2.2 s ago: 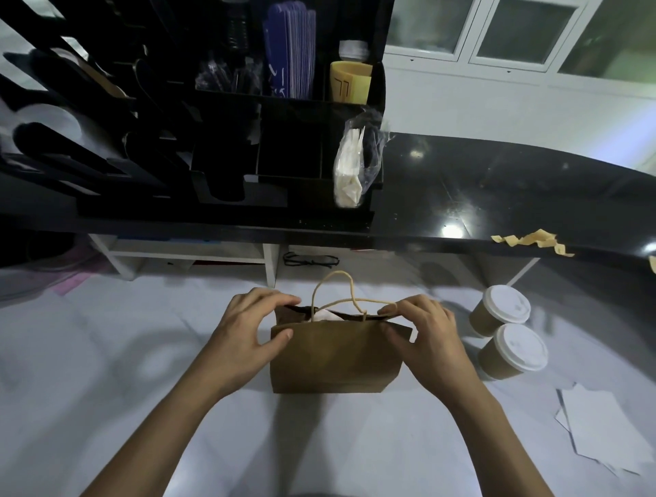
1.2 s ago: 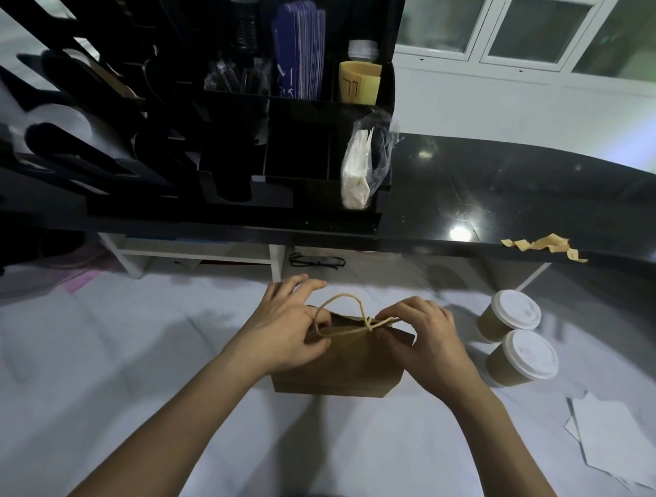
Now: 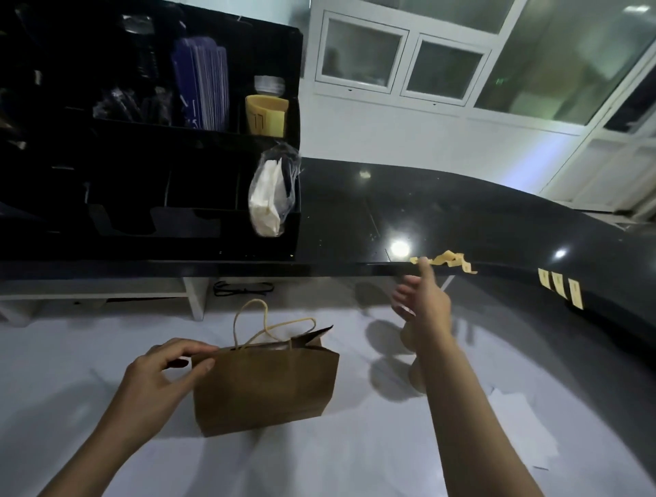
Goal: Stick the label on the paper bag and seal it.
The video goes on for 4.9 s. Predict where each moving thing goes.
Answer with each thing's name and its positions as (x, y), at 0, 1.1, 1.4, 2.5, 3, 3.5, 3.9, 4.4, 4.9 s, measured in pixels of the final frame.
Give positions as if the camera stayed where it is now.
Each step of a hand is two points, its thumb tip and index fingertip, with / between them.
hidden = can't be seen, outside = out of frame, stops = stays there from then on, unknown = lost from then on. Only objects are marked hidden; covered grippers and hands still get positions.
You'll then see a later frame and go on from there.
brown paper bag: (266, 384) (266, 383) (264, 387) (253, 388) (257, 386) (258, 384) (257, 384) (249, 386) (248, 393)
tan sticker label: (420, 261) (380, 271) (352, 313) (217, 361) (214, 372) (218, 373) (222, 373) (216, 369) (210, 368)
left hand: (208, 365)/(217, 352) (208, 369)/(217, 358) (208, 369)/(216, 358) (198, 374)/(189, 363) (197, 374)/(212, 359) (197, 372)/(213, 362) (208, 372)/(212, 368) (201, 367)/(206, 362) (197, 365)/(207, 358)
right hand: (417, 258)/(401, 280) (380, 277)/(375, 283) (356, 323)/(352, 326) (214, 366)/(202, 372) (206, 367)/(196, 378) (206, 368)/(205, 388) (210, 382)/(213, 408) (226, 380)/(230, 405) (318, 353)/(325, 330)

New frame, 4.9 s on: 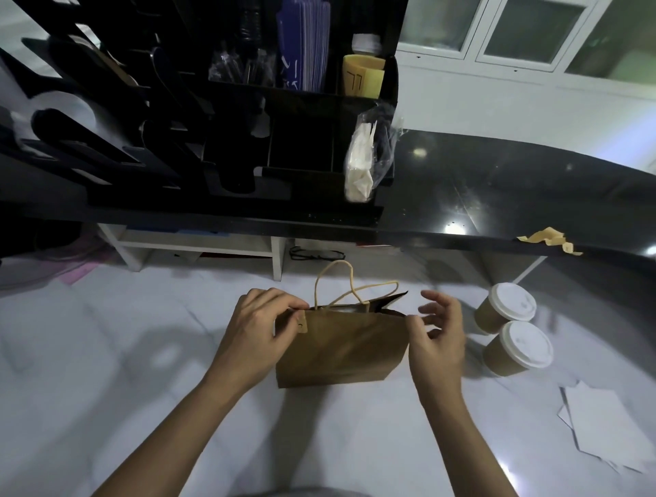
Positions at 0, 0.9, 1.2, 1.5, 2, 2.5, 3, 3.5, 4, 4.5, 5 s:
brown paper bag: (343, 345) (351, 342) (349, 344) (353, 341) (355, 336) (356, 337) (356, 338) (355, 339) stops
tan sticker label: (532, 237) (532, 237) (532, 237) (532, 237) (532, 237) (530, 238) (523, 248) (441, 280) (400, 304) (394, 301) (394, 315)
left hand: (298, 315)/(307, 310) (369, 329)/(376, 293) (377, 322)/(388, 290) (386, 314)/(391, 294) (388, 312)/(391, 299) (388, 315)/(392, 300) (389, 313)/(392, 299) (390, 312)/(393, 304) (391, 313)/(393, 302) (388, 310)/(394, 301) (393, 307)/(394, 299)
right hand: (410, 317)/(419, 296) (406, 318)/(404, 302) (407, 317)/(406, 307) (412, 318)/(411, 309) (546, 248)/(517, 260) (537, 226)/(510, 240) (518, 251)/(513, 254) (456, 285)/(450, 283) (410, 311)/(425, 312) (402, 311)/(424, 322) (399, 323)/(418, 326)

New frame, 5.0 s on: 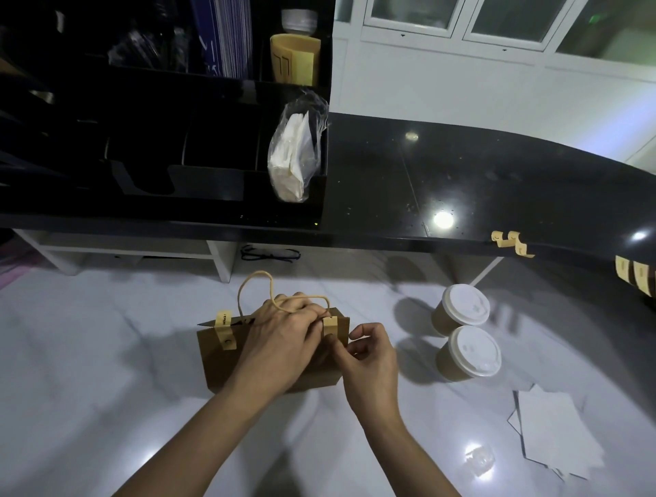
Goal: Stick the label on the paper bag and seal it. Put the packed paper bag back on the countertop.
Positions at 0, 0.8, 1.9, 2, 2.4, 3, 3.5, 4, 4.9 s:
brown paper bag: (274, 353) (274, 353) (272, 357) (272, 357) (272, 357) (268, 356) (270, 357) (261, 351) outside
tan sticker label: (224, 330) (224, 330) (227, 332) (229, 332) (230, 332) (225, 330) (226, 329) (227, 286) (386, 395)
tan sticker label: (330, 325) (333, 326) (328, 326) (329, 326) (330, 326) (326, 330) (325, 331) (319, 306) outside
left hand: (321, 319)/(325, 309) (330, 320)/(329, 319) (194, 324)/(222, 324) (193, 324)/(222, 321) (214, 330)/(226, 321) (193, 328)/(209, 311) (194, 377)/(203, 354) (190, 365)/(200, 331) (300, 458)/(327, 422)
right hand: (329, 336)/(349, 339) (330, 332)/(331, 337) (328, 333)/(332, 342) (329, 333)/(332, 342) (330, 333)/(331, 345) (331, 344)/(330, 341) (320, 373)/(329, 354) (305, 380)/(331, 349) outside

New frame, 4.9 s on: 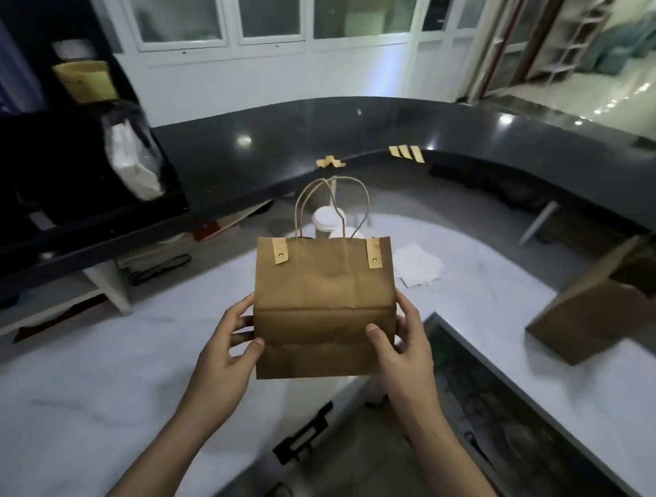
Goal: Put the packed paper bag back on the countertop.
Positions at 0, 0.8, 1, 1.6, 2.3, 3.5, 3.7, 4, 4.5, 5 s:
brown paper bag: (325, 307) outside outside outside outside outside outside outside outside outside
tan sticker label: (280, 251) outside outside outside outside outside outside outside outside outside
tan sticker label: (374, 253) outside outside outside outside outside outside outside outside outside
left hand: (257, 336)/(258, 295) (572, 439)/(604, 390) outside outside outside outside outside outside outside outside
right hand: (372, 322)/(395, 287) outside outside outside outside outside outside outside outside outside

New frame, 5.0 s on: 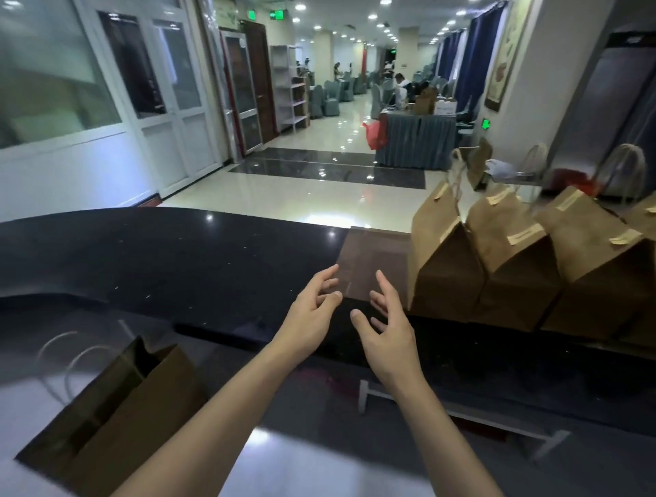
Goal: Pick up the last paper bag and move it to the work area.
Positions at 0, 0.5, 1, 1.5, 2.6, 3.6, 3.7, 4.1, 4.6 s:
brown paper bag: (118, 420) (118, 420) (149, 416) (148, 421) (143, 455) outside outside outside outside
left hand: (337, 292)/(339, 264) (200, 344)/(201, 307) (43, 459)/(63, 427) (41, 495)/(52, 454) outside outside outside unknown
right hand: (354, 312)/(379, 270) (228, 334)/(241, 287) (141, 368)/(142, 338) (134, 387)/(141, 377) (157, 420)/(153, 378) outside outside outside unknown

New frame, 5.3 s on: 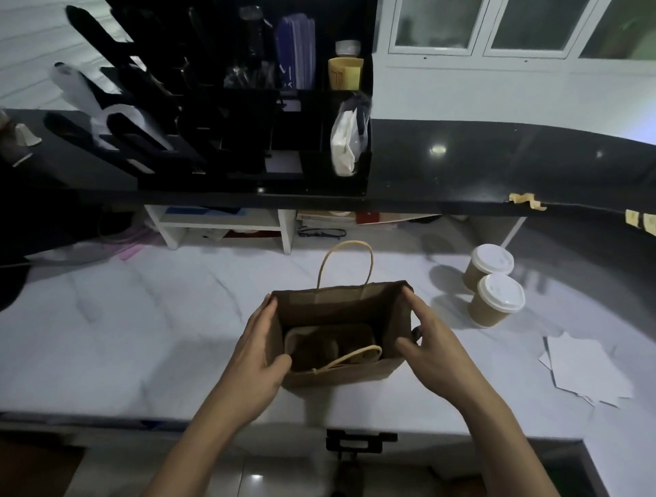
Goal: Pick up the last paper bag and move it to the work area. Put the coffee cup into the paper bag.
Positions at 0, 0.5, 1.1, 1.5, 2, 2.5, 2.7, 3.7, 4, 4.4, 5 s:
brown paper bag: (340, 333) (345, 284) (352, 272) (353, 273) (353, 271) (353, 269) (353, 268) (347, 266) (348, 265) stops
paper coffee cup with white lid: (497, 299) (497, 299) (497, 299) (497, 299) (495, 296) (487, 303) (479, 280) (362, 259) (342, 267) (332, 276) (323, 290)
left hand: (286, 350)/(278, 290) (299, 292)/(295, 243) (317, 277)/(306, 232) (319, 272)/(308, 228) (321, 271)/(309, 225) (322, 271)/(307, 223) (326, 271)/(307, 223) (327, 280)/(305, 225) stops
right hand: (403, 336)/(405, 283) (399, 287)/(402, 245) (394, 263)/(396, 236) (449, 264)/(460, 254) (468, 286)/(515, 279) (471, 290)/(513, 291) (461, 264)/(506, 265) (355, 274)/(357, 226) (342, 280)/(335, 234) (330, 288)/(319, 249) (328, 293)/(311, 266)

